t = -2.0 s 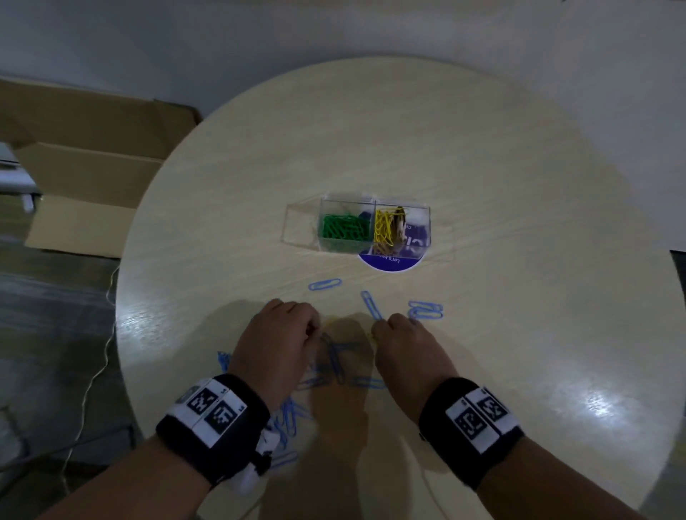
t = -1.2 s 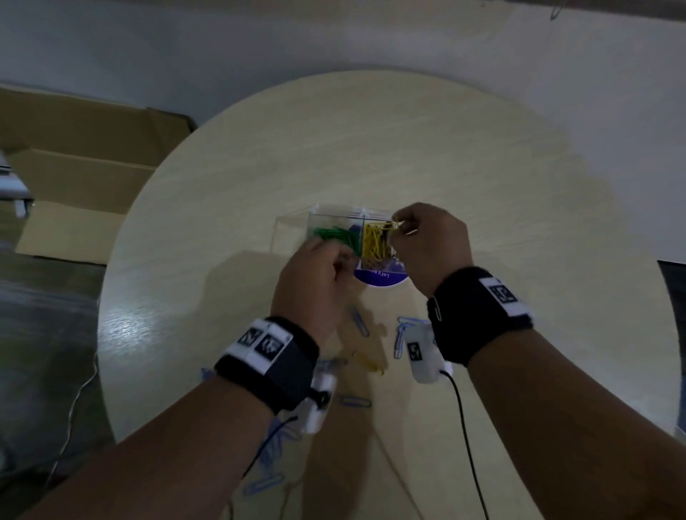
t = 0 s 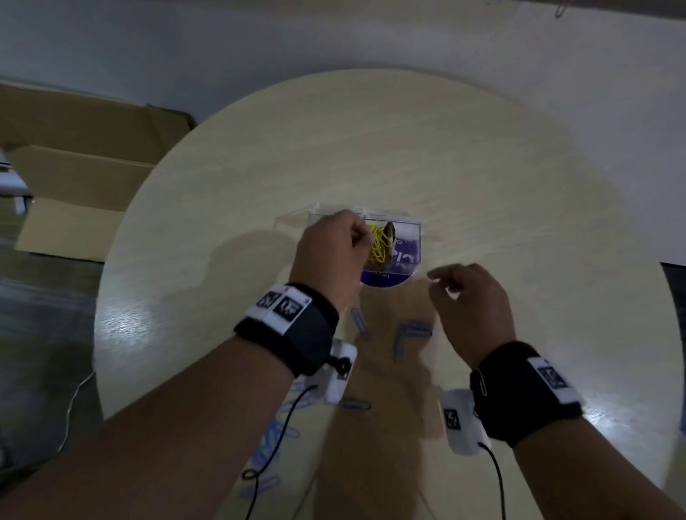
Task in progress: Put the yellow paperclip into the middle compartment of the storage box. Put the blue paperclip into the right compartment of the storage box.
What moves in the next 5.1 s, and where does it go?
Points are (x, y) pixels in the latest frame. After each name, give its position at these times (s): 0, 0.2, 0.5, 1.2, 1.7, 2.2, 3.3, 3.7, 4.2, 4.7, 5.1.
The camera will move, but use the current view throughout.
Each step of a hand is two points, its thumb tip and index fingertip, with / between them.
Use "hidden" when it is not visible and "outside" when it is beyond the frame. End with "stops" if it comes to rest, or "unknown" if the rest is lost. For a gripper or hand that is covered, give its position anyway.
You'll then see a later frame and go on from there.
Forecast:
bunch of blue paperclips: hidden hidden hidden hidden hidden (360, 317) (369, 341) (425, 300) (407, 252) hidden hidden
bunch of blue paperclips: hidden hidden hidden hidden hidden (324, 333) (336, 340) (327, 329) (352, 279) (416, 231) hidden
left hand: (369, 235)/(369, 239) (350, 239)/(349, 239) (231, 381)/(215, 364) (265, 467)/(246, 455) (256, 325)/(277, 286) (322, 330)/(304, 310) (330, 344)/(325, 340) (331, 332)/(328, 327) (357, 279)/(354, 292) (413, 212)/(407, 233) (319, 278)/(323, 282)
right hand: (435, 286)/(429, 278) (407, 346)/(413, 315) (400, 378)/(398, 351) (343, 441)/(346, 436) (377, 363)/(383, 327) (372, 337)/(382, 318) (382, 355)/(381, 351) (425, 301)/(425, 297) (421, 213)/(422, 217) (449, 246)/(448, 244) (409, 253)/(406, 250)

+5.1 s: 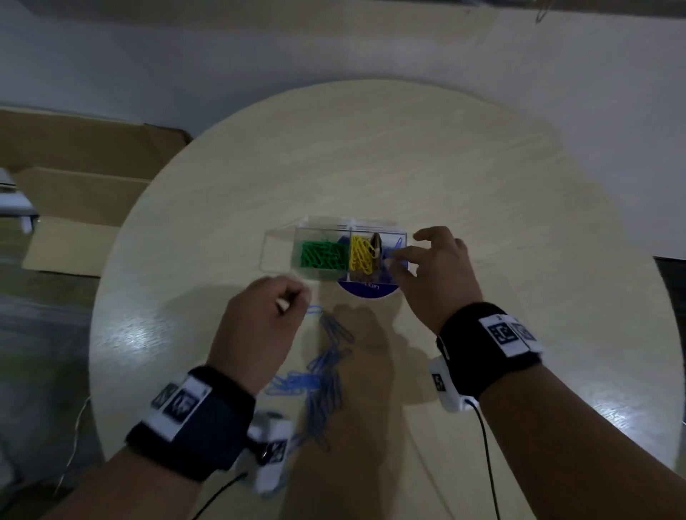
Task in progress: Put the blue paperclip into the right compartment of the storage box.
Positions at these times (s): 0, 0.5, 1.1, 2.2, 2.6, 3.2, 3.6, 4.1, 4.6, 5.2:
bunch of blue paperclips: hidden (325, 350) (343, 351) (410, 285) (393, 256) hidden hidden hidden hidden hidden
bunch of blue paperclips: hidden (281, 384) (298, 364) (315, 356) (314, 347) (369, 242) hidden hidden hidden hidden
blue paperclip: hidden hidden hidden hidden hidden hidden hidden (284, 380) (286, 375) (271, 469)
left hand: (304, 293)/(308, 297) (223, 416)/(217, 406) (284, 372)/(290, 357) (297, 396)/(297, 382) (316, 356)/(309, 354) (369, 246)/(364, 253) (353, 228)/(360, 228) (251, 331)/(257, 328) (282, 385)/(283, 376) (263, 486)/(268, 479)
right hand: (395, 264)/(393, 261) (393, 278)/(394, 266) (359, 346)/(360, 335) (406, 298)/(410, 292) (398, 230)/(409, 234) (414, 260)/(407, 249) (407, 262)/(396, 241) (405, 262)/(399, 248) (361, 362)/(359, 355) (346, 393)/(340, 392)

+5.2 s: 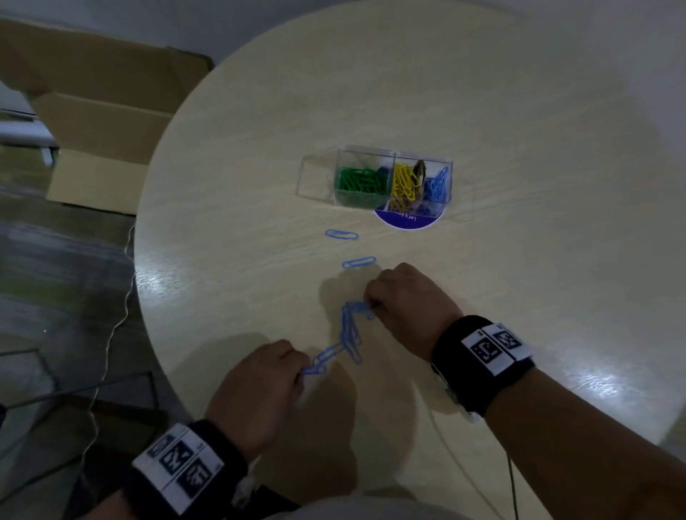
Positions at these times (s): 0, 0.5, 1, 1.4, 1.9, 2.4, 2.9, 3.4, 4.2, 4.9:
blue paperclip: (312, 369) (320, 295) (431, 167) hidden hidden hidden hidden hidden hidden hidden
bunch of blue paperclips: (362, 309) (382, 313) (451, 268) (462, 177) (434, 181) hidden hidden hidden hidden hidden
blue paperclip: (342, 234) (342, 234) (343, 235) (345, 235) (346, 236) (333, 255) (323, 266) (326, 314) (376, 259) hidden
blue paperclip: (359, 262) (359, 262) (359, 262) (359, 262) (359, 262) (359, 262) (328, 269) (328, 316) (380, 258) hidden
bunch of blue paperclips: (350, 338) (350, 338) (350, 338) (350, 338) (350, 338) (350, 338) (348, 326) (396, 319) (463, 275) (478, 205)
left hand: (304, 383)/(306, 380) (313, 309)/(316, 303) (425, 176)/(424, 173) (371, 168)/(382, 164) (324, 248)/(341, 235) (332, 260)/(333, 259) (314, 272)/(321, 268) (328, 319)/(326, 314) (381, 267)/(381, 265) (413, 142)/(426, 126)
right hand: (381, 312)/(375, 312) (395, 318)/(395, 319) (453, 285)/(448, 285) (462, 190)/(467, 184) (444, 189)/(438, 185) (398, 310)/(394, 308) (355, 345)/(363, 328) (402, 328)/(398, 323) (465, 293)/(461, 282) (479, 220)/(481, 217)

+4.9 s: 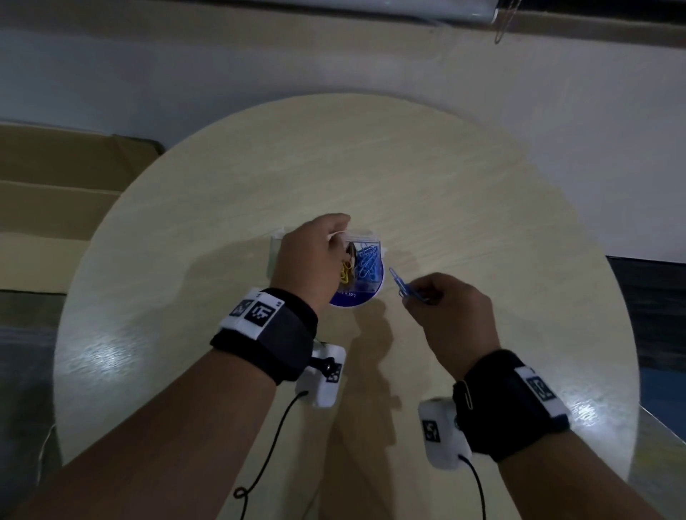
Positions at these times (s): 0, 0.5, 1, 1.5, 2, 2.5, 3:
bunch of blue paperclips: (404, 286) (365, 247) (366, 251) (366, 260) (366, 260) hidden hidden
left hand: (336, 233)/(348, 216) (278, 243)/(285, 239) (261, 241)/(270, 239) (258, 245)/(267, 242) (260, 240)/(269, 240) (264, 228)/(269, 235) (279, 225)/(283, 228)
right hand: (407, 300)/(408, 298) (371, 248)/(372, 244) (376, 262)/(374, 272) (369, 268)/(364, 262) (369, 254)/(365, 230) (378, 261)/(375, 251) (388, 228)/(377, 242)

